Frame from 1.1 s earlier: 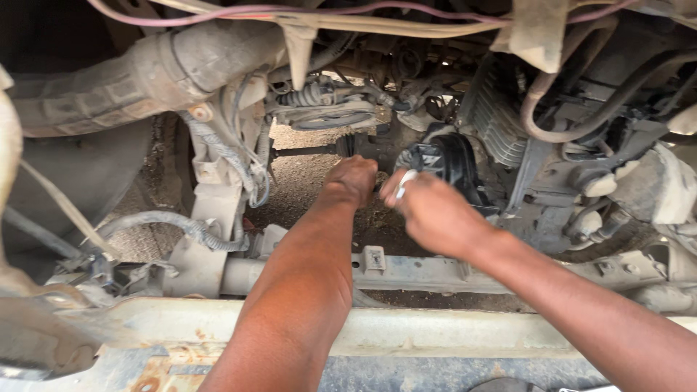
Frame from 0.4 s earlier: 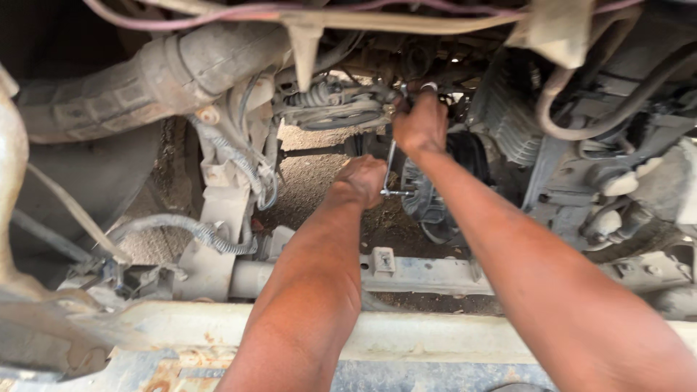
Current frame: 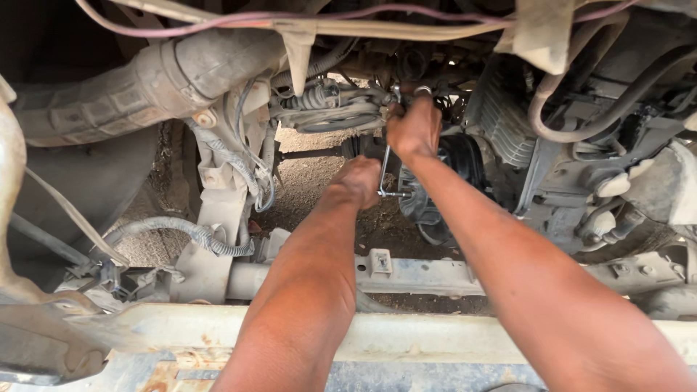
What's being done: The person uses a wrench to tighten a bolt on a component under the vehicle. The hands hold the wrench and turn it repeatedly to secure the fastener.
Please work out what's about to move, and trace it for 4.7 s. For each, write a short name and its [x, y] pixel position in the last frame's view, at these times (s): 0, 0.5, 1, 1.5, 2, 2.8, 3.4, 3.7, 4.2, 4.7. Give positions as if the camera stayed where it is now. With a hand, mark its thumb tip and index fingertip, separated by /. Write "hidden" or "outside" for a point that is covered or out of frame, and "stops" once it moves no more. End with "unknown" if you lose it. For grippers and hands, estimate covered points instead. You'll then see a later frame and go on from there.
chrome socket wrench: [384, 163] [387, 149] [381, 152] [385, 159] [385, 183] [410, 185] [393, 194] [391, 222] [390, 222] [376, 220]
left hand: [365, 198]/[370, 187] [385, 199]/[372, 187] [418, 221]/[435, 176] [437, 202]/[441, 180] [425, 218]/[441, 191] [467, 156]/[439, 157] [440, 169]/[435, 144] [439, 173]/[426, 155] [370, 200]/[360, 194] [374, 210]/[369, 205]
right hand: [395, 106]/[406, 92] [388, 113]/[393, 102] [380, 126]/[392, 110] [387, 150]/[393, 143] [398, 166]/[393, 159] [403, 183]/[400, 154] [406, 205]/[401, 201] [409, 262]/[399, 263] [394, 259]/[382, 246] [394, 227]/[382, 226]

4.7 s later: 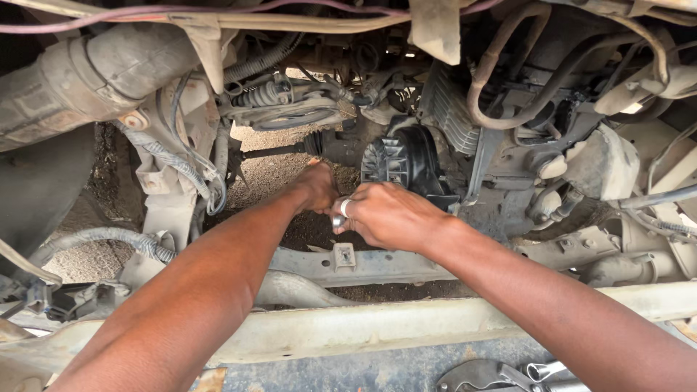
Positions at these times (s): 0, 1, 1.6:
chrome socket wrench: [339, 218] [351, 208] [346, 165]
left hand: [338, 208]/[334, 203] [337, 197]/[335, 188] [332, 197]/[334, 191]
right hand: [354, 224]/[342, 224] [369, 230]/[363, 240] [345, 117]/[348, 112]

